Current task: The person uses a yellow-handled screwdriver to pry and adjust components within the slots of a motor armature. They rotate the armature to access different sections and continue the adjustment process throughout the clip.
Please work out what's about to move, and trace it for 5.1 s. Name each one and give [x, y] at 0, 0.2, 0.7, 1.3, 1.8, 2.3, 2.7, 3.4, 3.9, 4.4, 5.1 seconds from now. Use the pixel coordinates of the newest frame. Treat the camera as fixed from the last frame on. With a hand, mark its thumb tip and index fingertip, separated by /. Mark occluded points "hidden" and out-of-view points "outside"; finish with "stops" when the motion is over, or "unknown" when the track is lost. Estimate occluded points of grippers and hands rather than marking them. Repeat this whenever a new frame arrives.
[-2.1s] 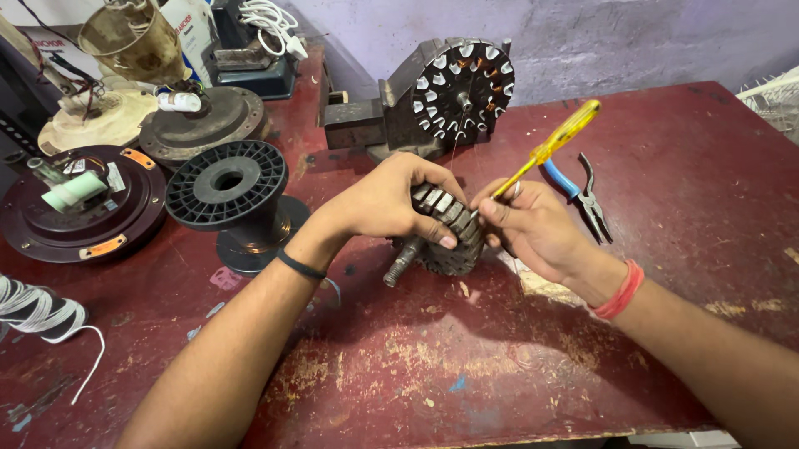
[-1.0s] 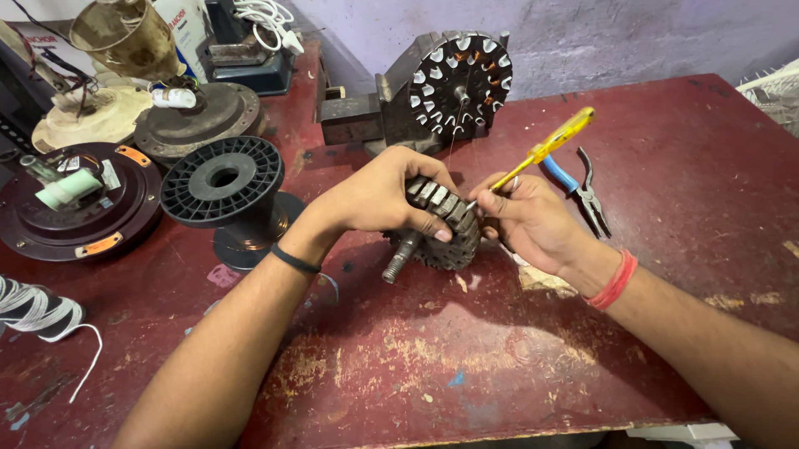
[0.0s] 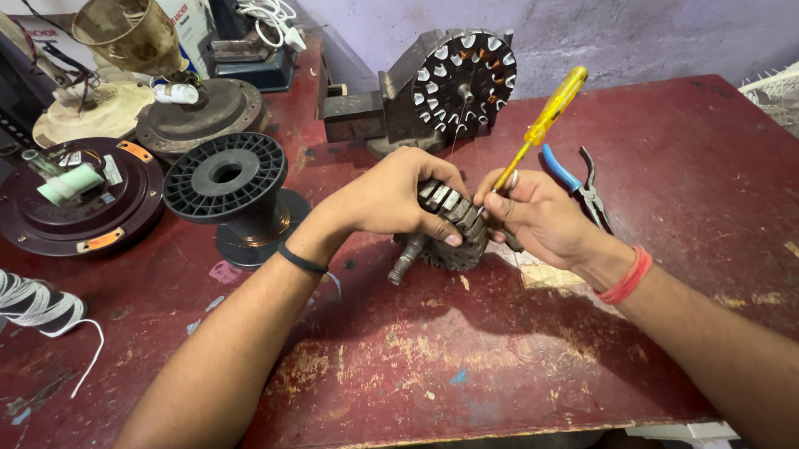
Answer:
yellow-handled screwdriver: [533, 137] [539, 138] [532, 142] [533, 142] [647, 119] [597, 192] [613, 192] [643, 148] [629, 150] [623, 156] [619, 124]
left hand: [451, 242]/[457, 211] [452, 243]/[458, 212] [453, 245]/[457, 214] [455, 242]/[454, 209] [464, 221]/[460, 190] [462, 214]/[458, 188] [460, 212]/[453, 184] [452, 222]/[452, 195] [462, 231]/[471, 204] stops
right hand: [492, 196]/[480, 200] [497, 192]/[485, 196] [493, 202]/[481, 204] [496, 191]/[486, 194] [563, 146]/[537, 158] [501, 197]/[492, 193] [506, 203]/[503, 202] [530, 180]/[517, 186] [521, 180]/[515, 193] [515, 186]/[510, 197] [517, 170]/[514, 193]

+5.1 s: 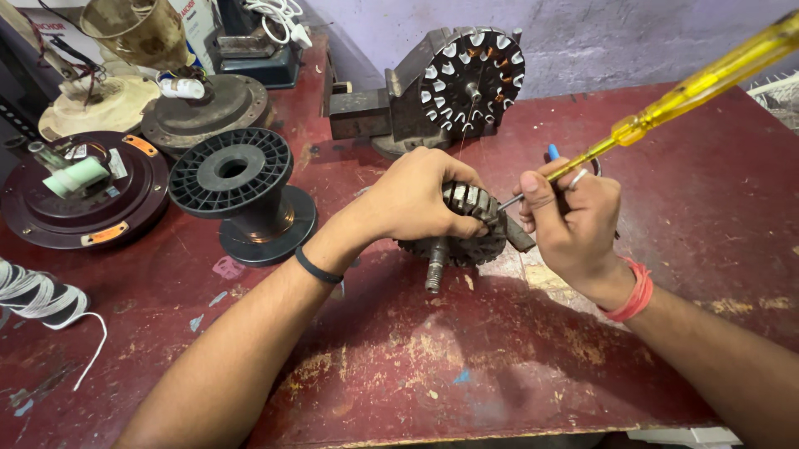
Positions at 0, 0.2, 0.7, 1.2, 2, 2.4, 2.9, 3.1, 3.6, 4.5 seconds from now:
yellow-handled screwdriver: [632, 128] [632, 131] [632, 130] [646, 130] [626, 141] [629, 130] [626, 134] [627, 126] [614, 115] [660, 132]
right hand: [528, 172]/[523, 195] [527, 172]/[523, 192] [530, 178]/[525, 198] [538, 172]/[528, 193] [525, 179]/[520, 199] [528, 173]/[521, 196] [530, 175]/[521, 203] [533, 171]/[527, 197] [548, 178]/[535, 206] [559, 168]/[534, 187]

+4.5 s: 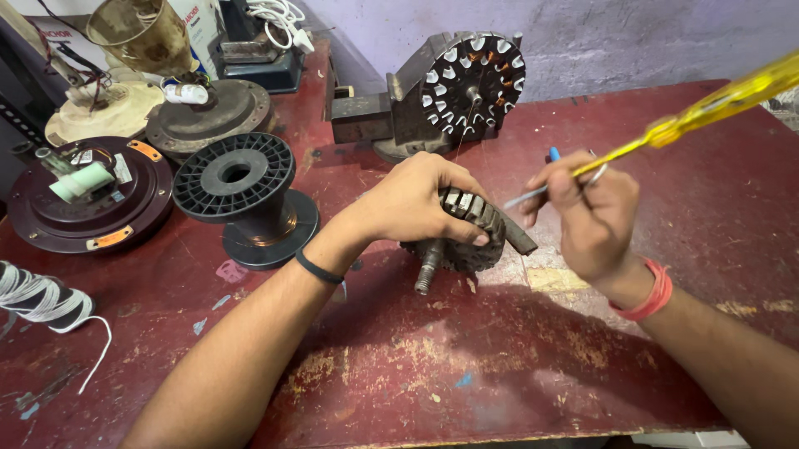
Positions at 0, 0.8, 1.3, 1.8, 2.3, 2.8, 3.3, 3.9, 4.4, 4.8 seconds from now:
yellow-handled screwdriver: [660, 132] [629, 116] [617, 136] [659, 131] [631, 201] [614, 208] [567, 243] [571, 245] [616, 238] [603, 248]
left hand: [478, 244]/[484, 213] [487, 241]/[484, 209] [490, 242]/[482, 213] [491, 232]/[485, 190] [477, 204]/[458, 172] [483, 201]/[469, 171] [484, 203]/[470, 180] [479, 206]/[466, 180] [477, 213]/[463, 188] [478, 212]/[462, 188]
right hand: [559, 169]/[534, 188] [532, 178]/[528, 188] [524, 179]/[527, 192] [550, 155]/[539, 165] [531, 190]/[526, 180] [526, 191]/[516, 192] [501, 205]/[501, 199] [503, 205]/[504, 202] [516, 199]/[512, 198] [507, 203]/[512, 205]

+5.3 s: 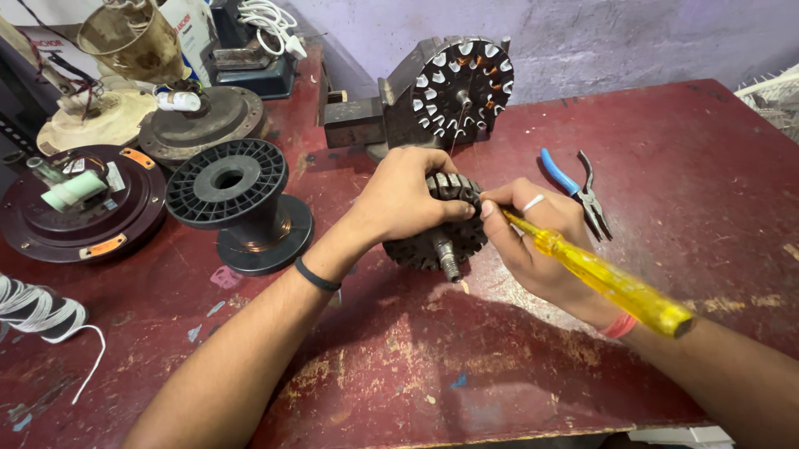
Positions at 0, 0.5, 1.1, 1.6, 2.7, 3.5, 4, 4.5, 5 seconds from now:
yellow-handled screwdriver: [564, 252] [587, 253] [577, 257] [559, 274] [616, 207] [576, 249] [578, 252] [555, 267] [680, 226]
right hand: [490, 206]/[494, 204] [493, 207]/[496, 209] [491, 206]/[496, 207] [492, 215]/[495, 210] [506, 204]/[514, 192] [489, 206]/[492, 201] [487, 204]/[490, 203] [487, 211]/[489, 204] [564, 175]/[556, 175]

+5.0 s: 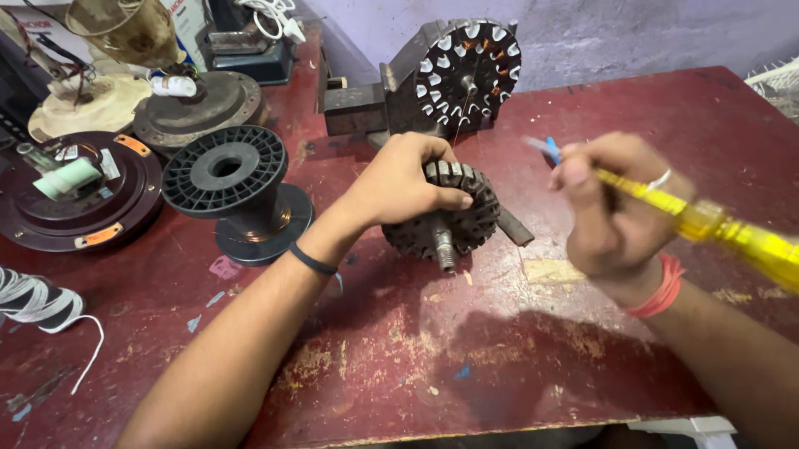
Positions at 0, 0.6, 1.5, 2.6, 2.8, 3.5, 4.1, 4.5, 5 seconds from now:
yellow-handled screwdriver: [687, 213] [595, 107] [615, 90] [630, 193] [614, 212] [586, 235] [565, 244] [567, 241] [561, 228]
bare slotted motor armature with shaft: [442, 213] [456, 233] [464, 233] [436, 214] [415, 222] stops
left hand: [463, 203]/[444, 182] [455, 250]/[454, 221] [465, 246]/[467, 215] [456, 200]/[450, 161] [435, 209]/[439, 171] [446, 211]/[450, 174] stops
right hand: [569, 160]/[560, 160] [538, 148]/[527, 167] [549, 132]/[544, 158] [546, 167]/[544, 162] [522, 189]/[529, 188] [504, 200]/[524, 216] [493, 205]/[517, 219] [492, 205]/[516, 218] [491, 197]/[515, 212]

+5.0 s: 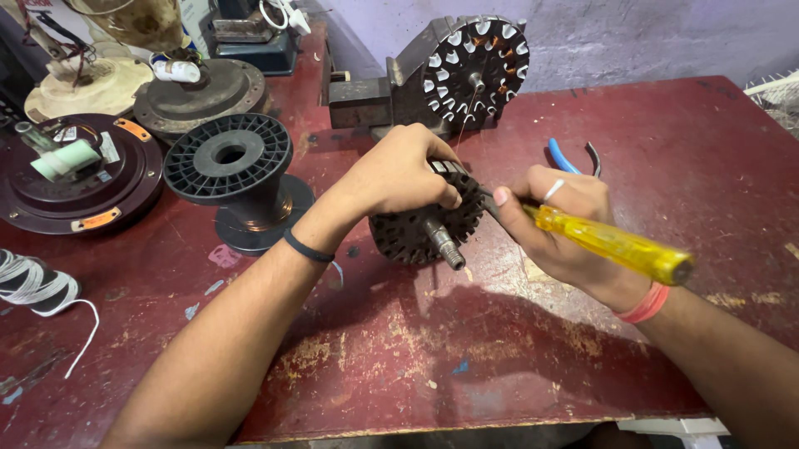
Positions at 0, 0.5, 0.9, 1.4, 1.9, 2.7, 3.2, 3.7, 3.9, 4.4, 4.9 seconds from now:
yellow-handled screwdriver: [569, 226] [575, 228] [545, 232] [564, 238] [598, 181] [588, 127] [553, 130] [517, 153] [523, 149] [538, 139] [544, 141]
bare slotted motor armature with shaft: [427, 215] [426, 213] [425, 212] [429, 213] [424, 215] [432, 224] stops
left hand: [451, 200]/[455, 171] [450, 198]/[454, 169] [449, 198]/[455, 171] [449, 199]/[452, 171] [446, 213]/[461, 184] [449, 239]/[468, 209] [450, 245]/[469, 215] [446, 246]/[468, 221] [445, 250]/[466, 223] [449, 247]/[469, 218] [449, 245]/[469, 216]
right hand: [500, 193]/[523, 209] [498, 192]/[519, 207] [490, 198]/[512, 207] [498, 199]/[518, 212] [537, 153]/[544, 130] [551, 145]/[537, 151] [529, 154]/[518, 165] [500, 180]/[491, 186] [501, 183]/[496, 188] [513, 171]/[512, 172] [520, 161]/[516, 167]

